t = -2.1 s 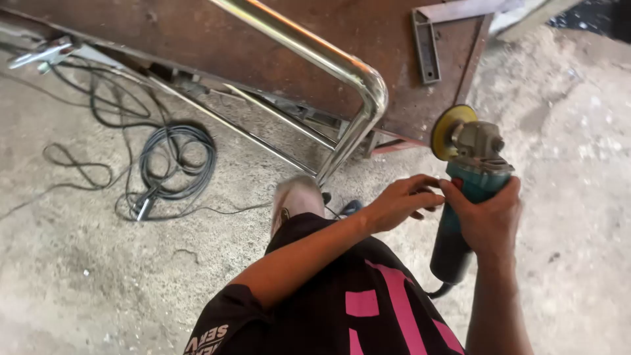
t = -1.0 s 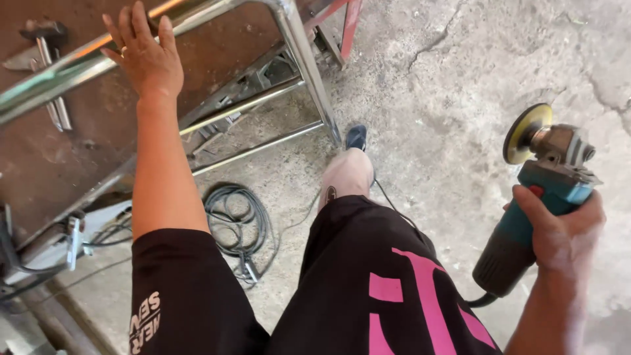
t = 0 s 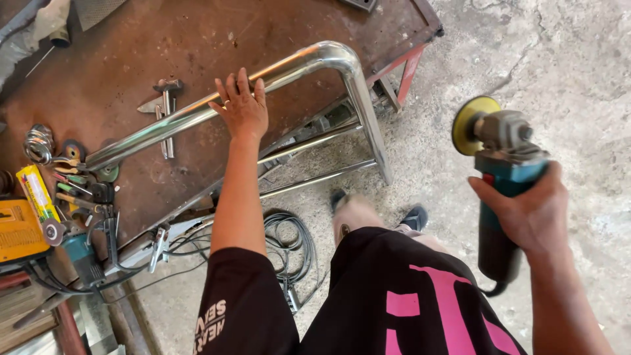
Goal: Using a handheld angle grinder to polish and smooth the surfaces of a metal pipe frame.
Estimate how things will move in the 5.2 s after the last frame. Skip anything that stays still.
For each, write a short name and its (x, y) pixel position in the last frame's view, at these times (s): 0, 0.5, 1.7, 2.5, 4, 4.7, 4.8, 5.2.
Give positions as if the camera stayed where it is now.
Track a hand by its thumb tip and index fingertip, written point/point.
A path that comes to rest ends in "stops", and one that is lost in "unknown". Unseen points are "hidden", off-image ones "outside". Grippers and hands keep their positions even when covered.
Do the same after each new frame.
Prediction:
teal angle grinder with yellow disc: (506, 179) (346, 96) (325, 93) (327, 102) (311, 60) (309, 62) (304, 62) (310, 66)
shiny steel pipe frame: (281, 73) (265, 67) (271, 75) (281, 78) (288, 89) (291, 93) stops
left hand: (260, 82)/(242, 72) (257, 83)/(237, 86) (252, 88)/(235, 95) (253, 90)/(235, 96) (254, 89)/(237, 101) stops
right hand: (478, 185)/(530, 163) (318, 100)/(362, 94) (300, 94)/(338, 88) (305, 101)/(340, 93) (301, 71)/(320, 40) (300, 72)/(319, 38) (298, 72)/(315, 33) (304, 76)/(319, 39)

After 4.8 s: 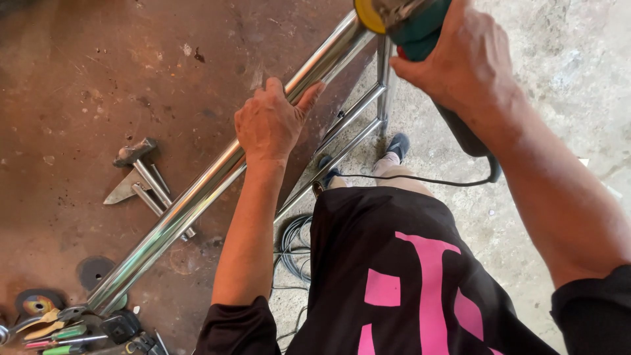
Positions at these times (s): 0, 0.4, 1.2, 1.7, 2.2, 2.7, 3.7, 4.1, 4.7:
teal angle grinder with yellow disc: (418, 37) (426, 41) (443, 68) (433, 115) (453, 108) (469, 90) (534, 70) (558, 43) (552, 37)
shiny steel pipe frame: (320, 65) (322, 64) (323, 55) (308, 79) (308, 79) (308, 79) (308, 79) (328, 88) (321, 117)
left hand: (322, 88)/(281, 106) (324, 90)/(281, 110) (330, 85)/(284, 106) (454, 150)/(431, 144) (466, 120)/(447, 129) (481, 96)/(469, 114) (561, 82)/(534, 81) (438, 2)/(417, 30) (393, 10)/(386, 50)
right hand: (401, 52)/outside (403, 54)/(456, 1) (411, 79)/(463, 59) (414, 135)/(450, 106) (437, 137)/(460, 94) (460, 125)/(476, 82) (524, 91)/(534, 56) (543, 56)/(550, 37) (556, 57)/(543, 31)

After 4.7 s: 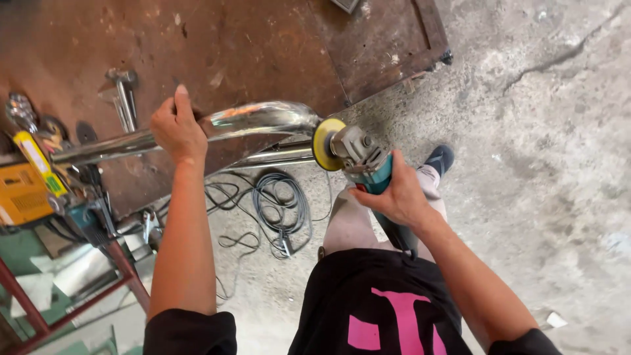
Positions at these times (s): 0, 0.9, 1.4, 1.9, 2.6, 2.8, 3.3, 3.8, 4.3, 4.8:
teal angle grinder with yellow disc: (371, 174) (387, 164) (375, 155) (386, 160) (395, 158) (396, 158) (396, 149) (381, 131) (376, 121) (375, 121)
shiny steel pipe frame: (242, 120) (251, 116) (255, 95) (248, 127) (258, 154) (257, 154) (259, 156) (253, 156) (253, 155) (253, 148)
left hand: (184, 88)/(193, 111) (199, 81)/(207, 105) (202, 79)/(210, 99) (207, 90)/(214, 114) (209, 108)/(220, 126) (211, 107)/(218, 128) (212, 107)/(218, 128) (206, 107)/(220, 123) (208, 105)/(217, 126) (209, 98)/(220, 119)
right hand: (344, 193)/(378, 162) (368, 177)/(388, 149) (355, 168)/(376, 147) (357, 172)/(390, 150) (382, 179)/(392, 145) (381, 179)/(391, 147) (381, 169)/(398, 139) (364, 150)/(383, 122) (361, 140)/(378, 111) (350, 140)/(376, 117)

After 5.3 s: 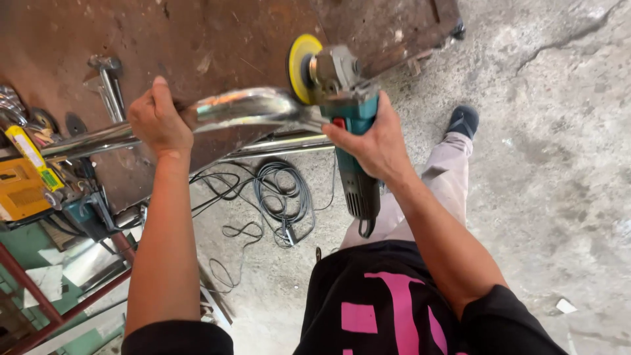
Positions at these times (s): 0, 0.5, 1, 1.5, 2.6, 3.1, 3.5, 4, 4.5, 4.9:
teal angle grinder with yellow disc: (350, 115) (351, 122) (354, 120) (353, 125) (360, 157) (363, 162) (359, 169) (354, 172) (345, 170) (335, 170)
shiny steel pipe frame: (229, 109) (227, 101) (227, 100) (227, 96) (227, 104) (232, 95) (235, 89) (235, 82) (236, 72) (235, 64)
left hand: (161, 78)/(179, 99) (160, 78)/(184, 99) (163, 80)/(184, 97) (158, 74)/(179, 93) (159, 74)/(185, 94) (161, 69)/(187, 89) (165, 67)/(190, 89) (164, 63)/(188, 84) (166, 55)/(187, 70) (160, 46)/(186, 67)
right hand: (314, 130)/(349, 107) (315, 133)/(353, 114) (316, 130)/(354, 111) (319, 131)/(355, 114) (327, 166)/(365, 143) (330, 172)/(369, 153) (323, 173)/(367, 158) (311, 173)/(370, 156) (304, 169)/(362, 163) (308, 173)/(352, 166)

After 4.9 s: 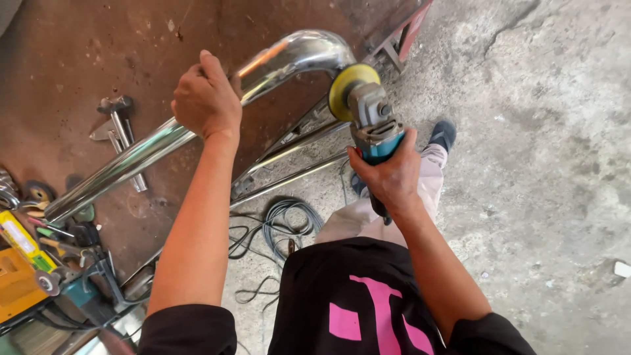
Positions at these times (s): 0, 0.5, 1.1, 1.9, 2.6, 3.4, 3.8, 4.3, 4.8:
teal angle grinder with yellow disc: (377, 142) (364, 145) (350, 140) (353, 128) (379, 120) (418, 88) (436, 65) (450, 70) (463, 81)
shiny steel pipe frame: (266, 69) (263, 70) (248, 74) (241, 75) (250, 65) (269, 89) (267, 100) (269, 127) (277, 173)
left hand: (204, 53)/(218, 82) (203, 52)/(219, 78) (196, 53)/(215, 76) (191, 55)/(207, 73) (189, 45)/(208, 73) (208, 66)/(219, 93) (204, 81)/(218, 105) (213, 114)/(183, 151) (226, 154)/(213, 167)
right hand: (351, 151)/(392, 134) (341, 154)/(379, 138) (335, 153)/(362, 131) (346, 143)/(364, 117) (354, 137)/(388, 110) (390, 121)/(410, 81) (425, 93)/(428, 56) (440, 100)/(440, 63) (457, 111)/(460, 72)

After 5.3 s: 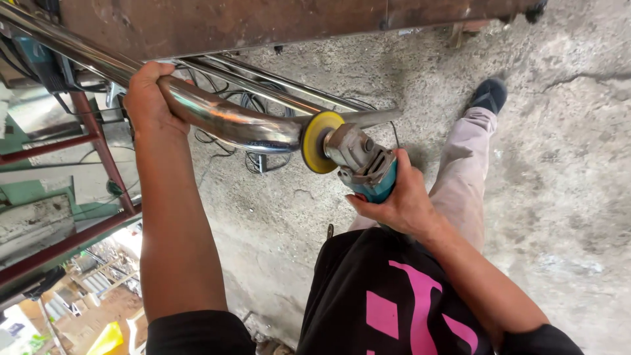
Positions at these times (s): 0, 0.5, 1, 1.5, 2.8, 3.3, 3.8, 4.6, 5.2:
teal angle grinder with yellow disc: (369, 175) (357, 185) (352, 185) (354, 175) (353, 146) (364, 132) (367, 129) (361, 106) (291, 149)
shiny steel pipe frame: (219, 118) (221, 120) (220, 116) (218, 127) (220, 134) (227, 139) (235, 141) (251, 157) (209, 191)
left hand: (159, 69)/(161, 66) (160, 75)/(162, 73) (157, 72)/(163, 68) (158, 78)/(162, 77) (169, 78)/(157, 82) (179, 82)/(163, 75) (194, 90)/(179, 85) (214, 110)/(191, 101) (194, 155)/(171, 148)
right hand: (353, 201)/(379, 160) (339, 209)/(369, 166) (339, 208)/(370, 168) (340, 200)/(368, 158) (346, 178)/(356, 131) (361, 164)/(366, 121) (360, 156)/(363, 114) (364, 126)/(357, 99) (293, 164)/(292, 148)

